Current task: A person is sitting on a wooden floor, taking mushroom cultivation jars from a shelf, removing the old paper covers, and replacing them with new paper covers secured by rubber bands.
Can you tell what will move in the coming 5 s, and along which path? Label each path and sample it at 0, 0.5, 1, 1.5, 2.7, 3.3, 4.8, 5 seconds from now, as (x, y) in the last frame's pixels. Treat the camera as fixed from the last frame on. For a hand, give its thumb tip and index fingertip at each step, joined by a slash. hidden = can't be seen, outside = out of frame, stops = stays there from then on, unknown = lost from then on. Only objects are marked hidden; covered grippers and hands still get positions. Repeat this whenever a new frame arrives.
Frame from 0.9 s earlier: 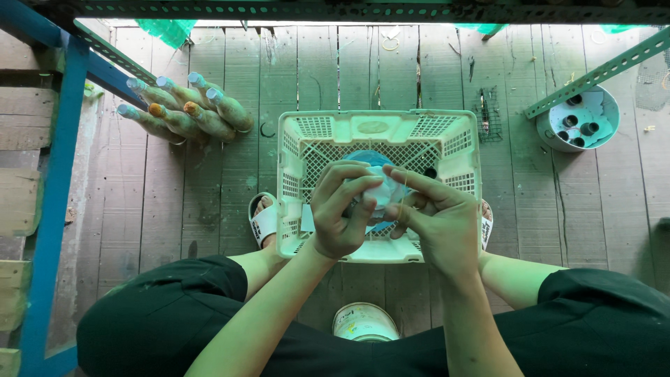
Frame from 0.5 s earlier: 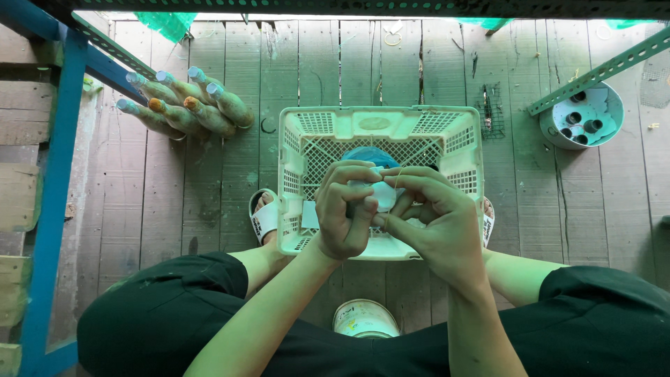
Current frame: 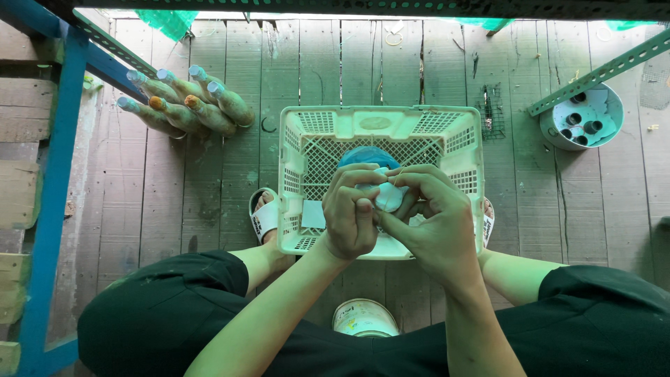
glass mushroom cultivation jar: (387, 206) (392, 209) (394, 210) (395, 210) (389, 210) (375, 199) (382, 201) (381, 198)
left hand: (363, 204)/(379, 197) (371, 199)/(381, 201) (369, 196)/(382, 203) (370, 193)/(382, 198) (365, 173)/(380, 190) (361, 181)/(363, 184) (382, 208)/(384, 181) (378, 205)/(382, 179)
right hand: (370, 209)/(390, 185) (378, 210)/(395, 191) (378, 210)/(395, 191) (377, 212)/(388, 188) (388, 215)/(391, 182) (396, 196)/(378, 165) (383, 217)/(377, 163) (384, 210)/(376, 165)

